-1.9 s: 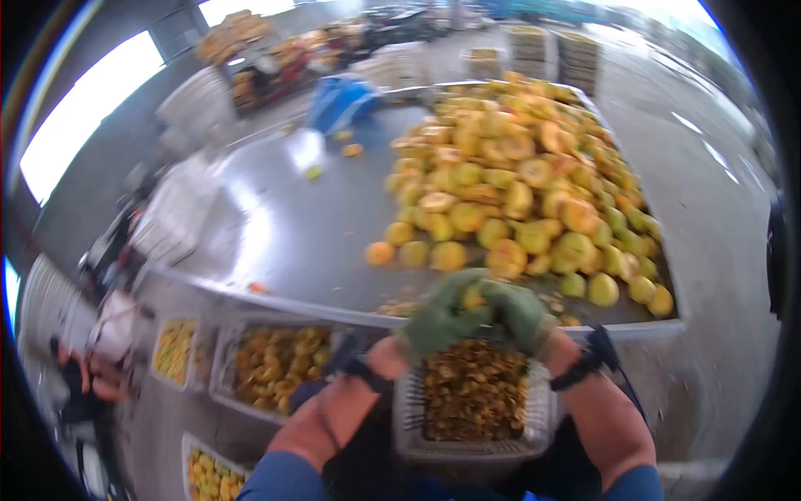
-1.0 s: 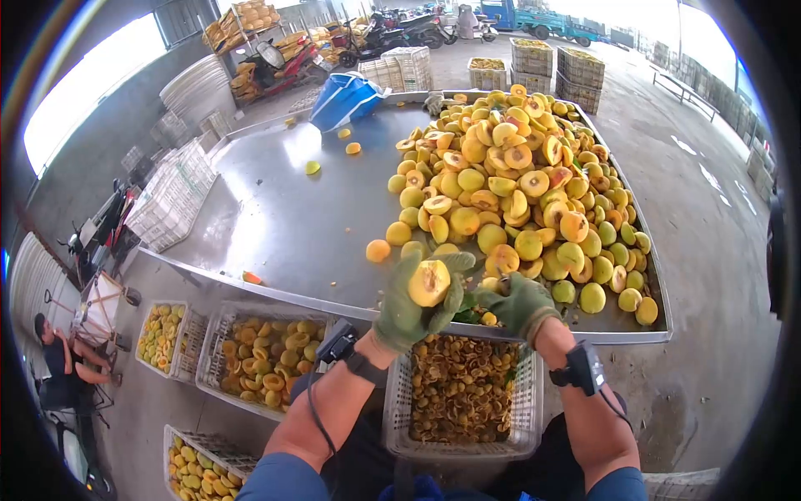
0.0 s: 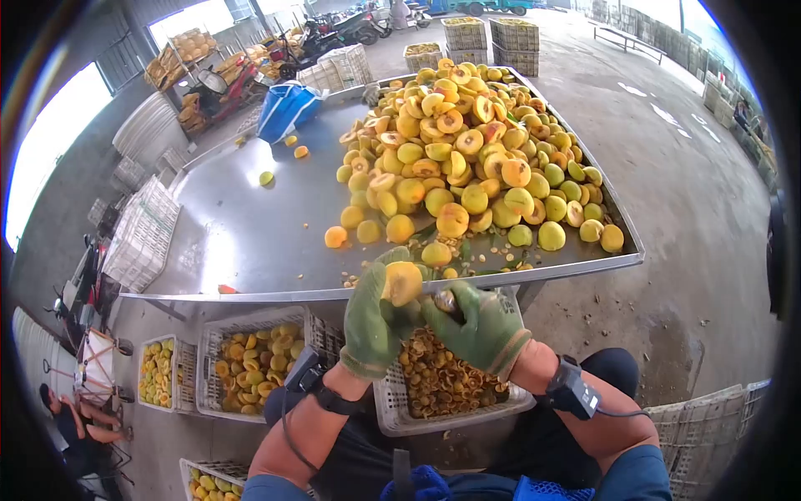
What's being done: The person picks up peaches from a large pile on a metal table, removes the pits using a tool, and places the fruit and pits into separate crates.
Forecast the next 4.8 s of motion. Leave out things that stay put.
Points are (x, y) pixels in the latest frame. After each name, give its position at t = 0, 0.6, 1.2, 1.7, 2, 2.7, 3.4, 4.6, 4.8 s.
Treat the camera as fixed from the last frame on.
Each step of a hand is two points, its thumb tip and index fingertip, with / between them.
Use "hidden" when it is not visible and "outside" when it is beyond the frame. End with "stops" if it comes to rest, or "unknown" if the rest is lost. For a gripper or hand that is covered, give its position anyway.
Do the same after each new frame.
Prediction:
metal pitting tool: (444, 301) (434, 301) (427, 309) (428, 315) (428, 319) (427, 329) (440, 329) (449, 343) (477, 354)
yellow peach half: (402, 283) (418, 300) (419, 302) (426, 300) (432, 303) (430, 311) (435, 313) (439, 319) (443, 322)
left hand: (384, 272)/(406, 258) (392, 279)/(426, 275) (397, 283)/(424, 274) (411, 293)/(425, 277) (413, 290)/(432, 280) (416, 299)/(430, 290) (422, 305)/(434, 290) (431, 328)/(434, 293) (420, 307)/(443, 292)
right hand: (434, 309)/(449, 302) (438, 322)/(443, 303) (438, 324)/(439, 310) (426, 339)/(437, 322) (437, 338)/(440, 323) (432, 349)/(433, 337) (435, 361)/(436, 367) (449, 382)/(453, 380) (471, 400)/(475, 405)

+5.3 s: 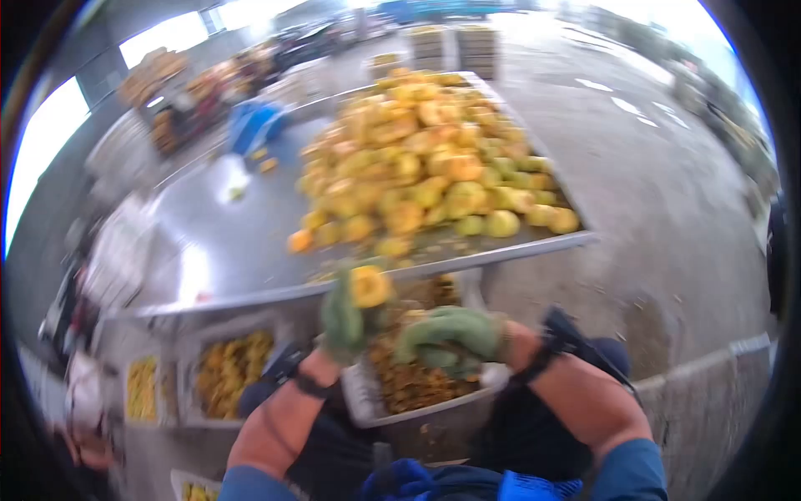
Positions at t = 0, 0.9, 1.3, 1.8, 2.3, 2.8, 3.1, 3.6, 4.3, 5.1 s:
metal pitting tool: (399, 322) (393, 331) (389, 262) (385, 263) (378, 265) (376, 276) (383, 274) (383, 271) (404, 365) (401, 263)
orange peach half: (300, 240) (301, 237) (319, 220) (370, 258) (372, 255) (373, 255) (380, 256) (378, 263) hidden hidden
yellow peach half: (328, 234) (328, 234) (328, 234) (328, 234) (328, 234) (328, 234) (328, 234) (328, 234) (328, 234) (344, 237)
left hand: (325, 280)/(361, 282) (308, 238)/(295, 223) (306, 217)/(321, 206) (355, 242)/(379, 244) (360, 235)/(375, 236) (359, 244)/(371, 239) (366, 244)/(379, 241) (357, 247)/(381, 243) (261, 325)/(245, 322) (339, 225)/(350, 215)
right hand: (408, 333)/(405, 362) (394, 341)/(409, 338) (380, 272)/(389, 275) (385, 272)/(390, 262) (378, 278)/(384, 264) (374, 284)/(378, 287) (378, 287)/(381, 304) (380, 285)/(380, 310) (395, 379)/(413, 376) (393, 273)/(401, 281)

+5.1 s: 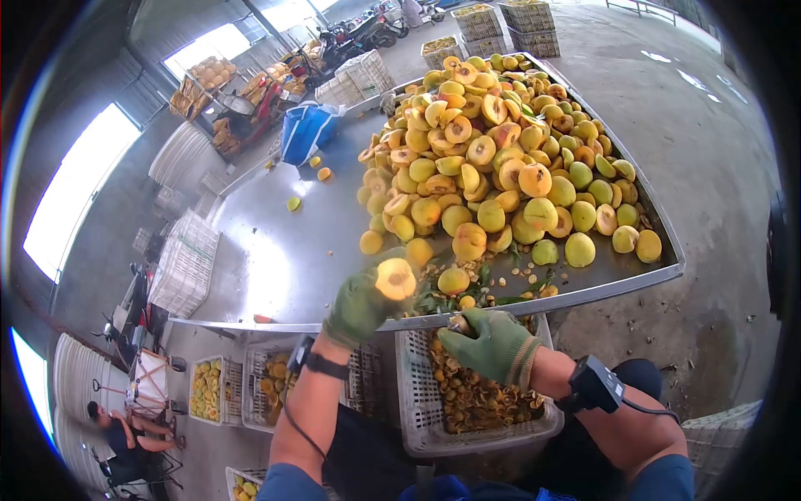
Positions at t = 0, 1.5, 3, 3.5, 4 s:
metal pitting tool: (457, 323) (444, 332) (464, 402) (480, 353) (455, 308)
yellow peach half: (396, 279) (445, 308) hidden hidden hidden
golden peach half: (418, 252) (418, 252) (418, 252) (403, 250) (436, 290)
left hand: (384, 278)/(401, 256) (435, 296)/(444, 284) (375, 293)/(358, 280) (405, 261)/(409, 240) (421, 298)/(432, 263)
right hand: (446, 339)/(457, 341) (441, 343)/(447, 337) (457, 419)/(473, 407) (472, 361)/(484, 347) (444, 326)/(454, 326)

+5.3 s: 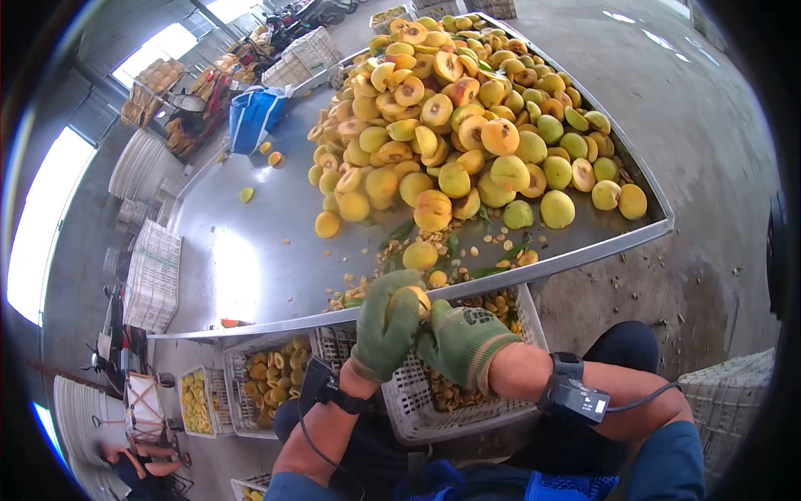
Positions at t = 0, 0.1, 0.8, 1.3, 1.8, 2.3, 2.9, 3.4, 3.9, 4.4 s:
metal pitting tool: (423, 326) (423, 327) (423, 341) (426, 353) hidden hidden (422, 414) (415, 433) (412, 427) (399, 437)
golden peach half: (417, 302) (416, 303) (390, 332) (389, 350) (389, 369) (389, 389) (408, 400) (417, 399) (408, 399) (400, 409)
left hand: (410, 298)/(412, 280) (405, 298)/(411, 281) (397, 317)/(404, 299) (406, 332)/(413, 317) (409, 371)/(403, 355) (404, 388)/(385, 371) (397, 411)/(400, 379) (391, 407)/(410, 370) (374, 399)/(394, 360) (364, 404)/(399, 368)
right hand: (417, 339)/(435, 328) (418, 338)/(436, 328) (413, 364)/(418, 368) (418, 380)/(425, 376) (421, 407)/(418, 405) (406, 419)/(413, 422) (432, 451)/(430, 452) (406, 466)/(424, 468) (402, 458)/(408, 464) (392, 470)/(408, 476)

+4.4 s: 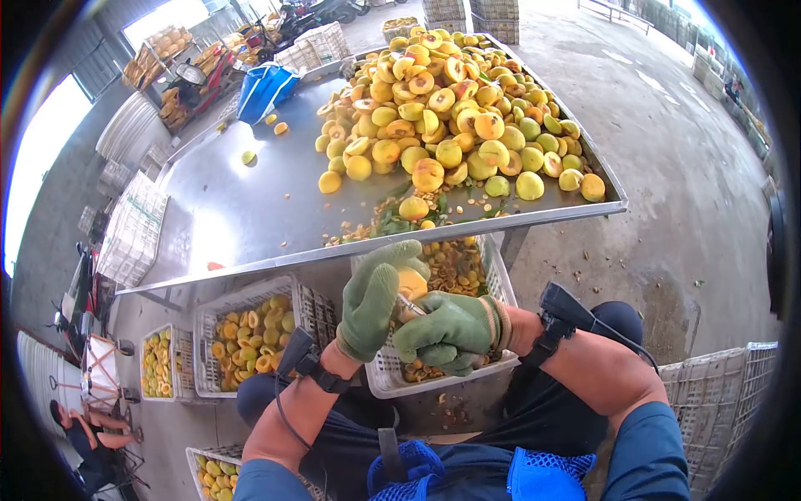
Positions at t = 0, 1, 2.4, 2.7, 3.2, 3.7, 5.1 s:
metal pitting tool: (411, 306) (413, 304) (431, 212) (423, 216) (413, 225) hidden hidden
golden peach half: (409, 286) (365, 298) hidden hidden hidden hidden hidden
yellow peach half: (413, 208) (413, 208) (385, 207) (400, 221) (404, 217) (402, 228) (406, 239)
left hand: (384, 267)/(411, 250) (327, 270)/(373, 262) (372, 175)/(396, 180) (390, 190)/(412, 196) (398, 196)/(411, 193) (393, 201)/(407, 202) (398, 209)/(413, 217)
right hand: (401, 343)/(414, 356) (410, 336)/(403, 351) (425, 222)/(439, 227) (423, 229)/(438, 223) (413, 237)/(424, 224) (411, 247)/(419, 234) (418, 254)/(420, 239)

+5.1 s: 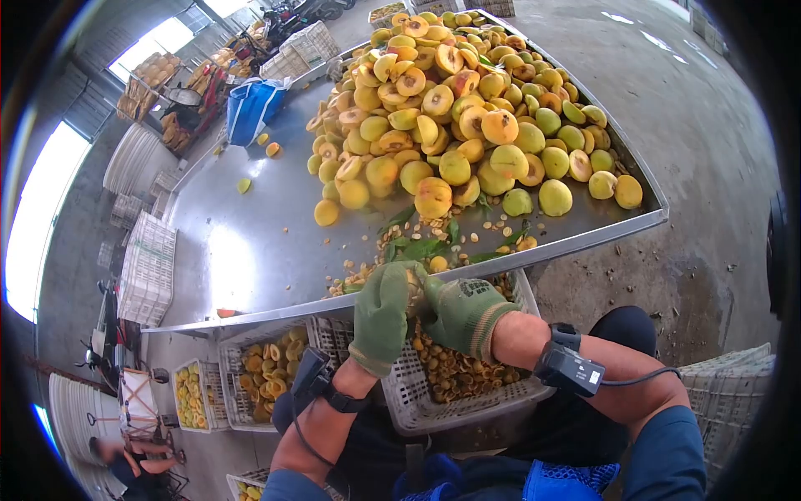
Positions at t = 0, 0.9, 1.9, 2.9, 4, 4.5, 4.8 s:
metal pitting tool: hidden hidden hidden hidden (428, 330) (412, 368) (402, 417)
yellow peach half: (412, 291) (408, 288) (414, 298) (433, 305) (417, 309) (412, 340) (400, 379)
left hand: (394, 269)/(415, 271) (385, 267)/(408, 264) (396, 277)/(410, 274) (425, 285)/(430, 278) (416, 304)/(432, 290) (388, 329)/(417, 312) (363, 365)/(411, 347)
right hand: (425, 315)/(427, 293) (415, 323)/(425, 299) (410, 333)/(417, 312) (427, 338)/(427, 334) (427, 361)/(442, 373) (411, 396)/(422, 417) (406, 433)/(416, 461)

